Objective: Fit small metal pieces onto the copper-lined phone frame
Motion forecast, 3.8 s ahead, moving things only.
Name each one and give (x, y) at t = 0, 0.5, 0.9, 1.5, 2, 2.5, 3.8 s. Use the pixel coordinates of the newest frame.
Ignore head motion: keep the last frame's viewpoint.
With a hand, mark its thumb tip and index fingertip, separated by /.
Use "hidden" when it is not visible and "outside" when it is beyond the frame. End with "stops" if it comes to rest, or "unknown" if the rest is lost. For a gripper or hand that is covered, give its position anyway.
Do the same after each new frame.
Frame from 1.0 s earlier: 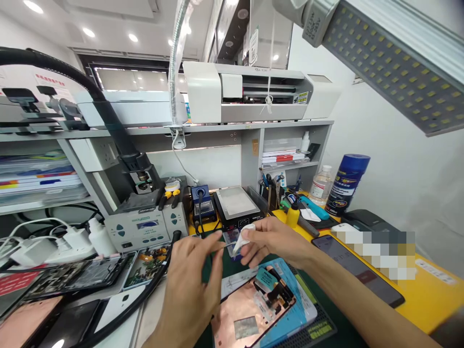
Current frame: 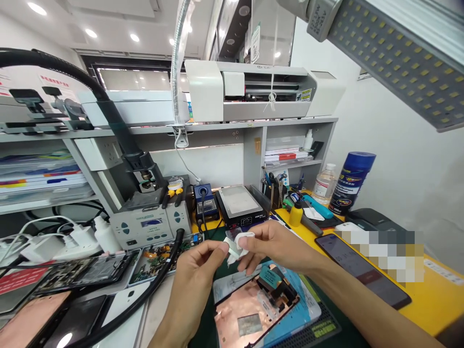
white cleaning wipe: (239, 244) (243, 238) (240, 243) (241, 241) (244, 228) (244, 234) (270, 222)
small grey metal plate: (232, 247) (232, 248) (236, 256) (235, 255) (234, 244) (234, 247) (249, 236)
left hand: (231, 241)/(233, 252) (227, 243)/(230, 258) (234, 247)/(239, 259) (233, 246)/(234, 261) (229, 243)/(232, 254) (230, 244)/(230, 261) (251, 240)/(244, 255)
right hand: (238, 244)/(241, 257) (243, 243)/(243, 253) (237, 252)/(239, 258) (234, 251)/(240, 259) (239, 224)/(240, 239) (240, 238)/(238, 247) (268, 215)/(262, 220)

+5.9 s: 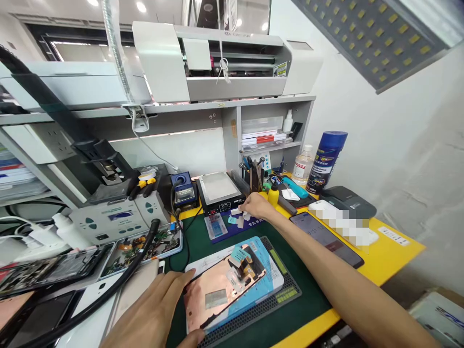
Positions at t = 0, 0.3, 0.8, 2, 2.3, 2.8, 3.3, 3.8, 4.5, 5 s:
white cleaning wipe: (246, 217) (249, 210) (249, 208) (252, 212) (251, 211) (251, 211) (252, 211) (252, 211) (256, 207) (236, 265)
double-edge razor blade: (234, 280) (234, 280) (234, 280) (234, 280) (234, 280) (238, 280) (241, 284) (242, 282) (231, 274) (220, 266)
right hand: (240, 208)/(243, 206) (242, 199)/(247, 206) (245, 196)/(246, 204) (249, 208)/(252, 205) (250, 207)/(253, 204) (250, 207)/(252, 204) (250, 207)/(252, 204) (250, 207)/(252, 203) (247, 197)/(248, 203) (226, 258)/(235, 262)

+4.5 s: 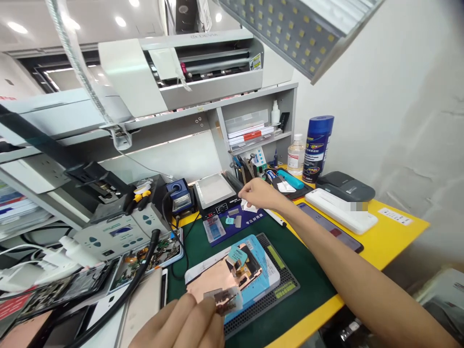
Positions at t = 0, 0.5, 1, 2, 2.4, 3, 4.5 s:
white cleaning wipe: (249, 206) (224, 267) (220, 257) (250, 225) stops
double-edge razor blade: (221, 277) (205, 272) (200, 247) (187, 250) (182, 251) (188, 261) (195, 265)
small yellow bottle with black nozzle: (267, 189) (267, 189) (267, 189) (267, 189) (266, 194) (217, 238) (218, 240)
right hand: (238, 197)/(240, 203) (207, 264)/(220, 266) (205, 250)/(213, 252) (267, 203)/(271, 209) (263, 190)/(268, 187) (225, 246)/(212, 233) (228, 244)/(222, 236)

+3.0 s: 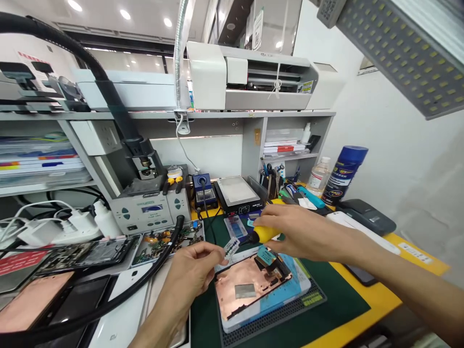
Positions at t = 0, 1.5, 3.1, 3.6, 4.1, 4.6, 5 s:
white cleaning wipe: (275, 231) (275, 231) (275, 231) (269, 225) (255, 223) (223, 235) (220, 236)
double-edge razor blade: (231, 249) (234, 256) hidden (232, 253) (220, 234) (213, 231) (214, 232)
small yellow bottle with black nozzle: (264, 233) (260, 236) hidden (292, 204) stops
right hand: (270, 242)/(254, 228) (269, 242)/(261, 234) (286, 209)/(287, 207) (269, 224)/(277, 224) (248, 219)/(248, 219) (220, 236)/(216, 244) (230, 241)/(218, 247)

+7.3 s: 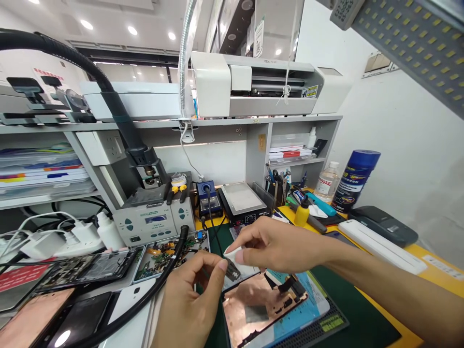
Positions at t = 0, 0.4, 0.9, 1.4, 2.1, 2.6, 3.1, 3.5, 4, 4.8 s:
white cleaning wipe: (235, 255) (244, 268) (243, 267) (240, 281) (238, 269) (235, 283) (240, 279) (235, 262) (227, 283) (223, 278)
double-edge razor blade: (231, 270) (232, 274) (229, 283) (226, 275) (223, 265) (210, 261) (198, 257) (214, 265) (211, 262) (207, 259)
left hand: (228, 261)/(228, 275) (229, 262)/(229, 278) (230, 262)/(227, 279) (231, 265)/(228, 280) (220, 255)/(218, 267) (222, 261)/(222, 274) (192, 251)/(192, 254) (207, 254)/(207, 264) (212, 261)/(213, 272) (196, 251)/(197, 260)
right hand: (241, 259)/(232, 268) (242, 251)/(237, 266) (238, 260)/(237, 262) (235, 276)/(237, 275) (240, 262)/(238, 264) (230, 272)/(232, 274) (241, 266)/(240, 272) (228, 256)/(231, 259) (231, 275)/(231, 279) (223, 271)/(222, 276)

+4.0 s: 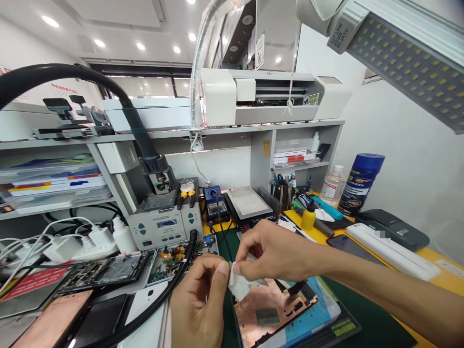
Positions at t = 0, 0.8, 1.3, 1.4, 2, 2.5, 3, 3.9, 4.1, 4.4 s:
white cleaning wipe: (239, 283) (236, 278) (237, 259) (238, 260) (266, 250) (252, 260) (249, 271) (254, 274) (253, 276) (264, 249)
double-edge razor blade: (224, 263) (220, 261) (223, 251) (224, 251) (217, 253) (228, 257) (237, 267) (240, 265) (239, 269) (223, 257)
left hand: (226, 261)/(226, 272) (210, 252)/(210, 261) (221, 259)/(220, 269) (223, 260)/(222, 269) (220, 261)/(217, 269) (223, 260)/(221, 271) (235, 269)/(233, 285) (234, 269)/(231, 285) (237, 270)/(233, 286) (220, 263)/(217, 273)
right hand: (243, 275)/(243, 279) (236, 271)/(235, 276) (234, 246)/(236, 257) (234, 249)/(235, 260) (260, 244)/(261, 253) (251, 254)/(248, 259) (252, 258)/(254, 268) (250, 264)/(251, 270) (246, 266)/(251, 272) (254, 244)/(257, 250)

